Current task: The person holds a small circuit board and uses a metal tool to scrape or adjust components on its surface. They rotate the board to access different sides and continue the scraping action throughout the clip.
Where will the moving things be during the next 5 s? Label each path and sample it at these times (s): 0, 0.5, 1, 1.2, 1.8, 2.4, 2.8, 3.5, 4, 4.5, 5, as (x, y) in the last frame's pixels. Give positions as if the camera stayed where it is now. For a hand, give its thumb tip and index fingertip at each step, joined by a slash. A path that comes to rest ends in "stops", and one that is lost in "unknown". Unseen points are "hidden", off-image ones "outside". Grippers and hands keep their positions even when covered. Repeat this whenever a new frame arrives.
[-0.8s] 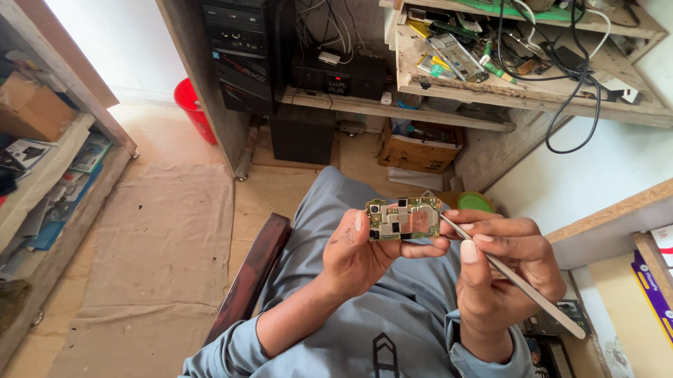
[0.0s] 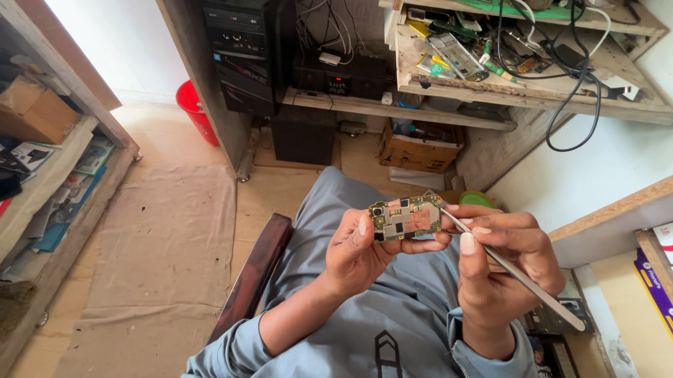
small green circuit board: (405, 218) (403, 217) (406, 208) (405, 202) (418, 205) (421, 213) (423, 217) (425, 212) (416, 206) stops
metal tweezers: (510, 268) (510, 268) (515, 257) (525, 252) (521, 223) (520, 234) (525, 237) (519, 241) (499, 233) (490, 227) (490, 227)
left hand: (361, 218)/(425, 210) (359, 216)/(426, 212) (362, 207)/(431, 198) (360, 191)/(430, 185) (376, 189)/(435, 203) (378, 192)/(436, 212) (381, 200)/(439, 219) (374, 186)/(438, 219) (368, 184)/(422, 217) (385, 195)/(401, 187) (401, 201)/(401, 192)
right hand: (474, 232)/(481, 235) (470, 234)/(478, 235) (478, 229)/(491, 226) (492, 228)/(500, 223) (484, 203)/(480, 194) (464, 213)/(466, 206) (461, 216)/(467, 211) (464, 218)/(464, 208) (454, 216)/(451, 201) (441, 211)/(448, 213) (440, 213)/(447, 216)

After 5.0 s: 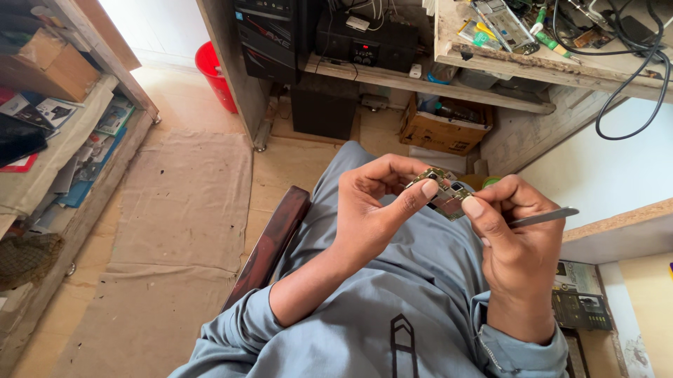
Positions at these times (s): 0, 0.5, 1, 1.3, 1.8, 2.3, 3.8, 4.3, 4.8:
small green circuit board: (445, 193) (439, 193) (442, 196) (443, 199) (445, 201) (451, 203) (442, 177) (436, 184) (440, 190)
metal tweezers: (528, 220) (528, 205) (509, 204) (508, 202) (509, 212) (516, 212) (482, 250) (484, 260) (484, 271)
left hand: (432, 186)/(432, 176) (434, 190)/(440, 181) (433, 190)/(443, 176) (429, 188)/(445, 182) (429, 182)/(452, 183) (432, 189)/(448, 188) (438, 186)/(452, 142) (411, 183)/(458, 160) (411, 187)/(466, 169)
right hand: (473, 201)/(480, 204) (477, 202)/(479, 203) (474, 212)/(477, 205) (477, 221)/(479, 210) (465, 236)/(472, 226) (476, 233)/(482, 232) (440, 206)/(463, 208) (437, 217)/(459, 217) (437, 222)/(461, 224)

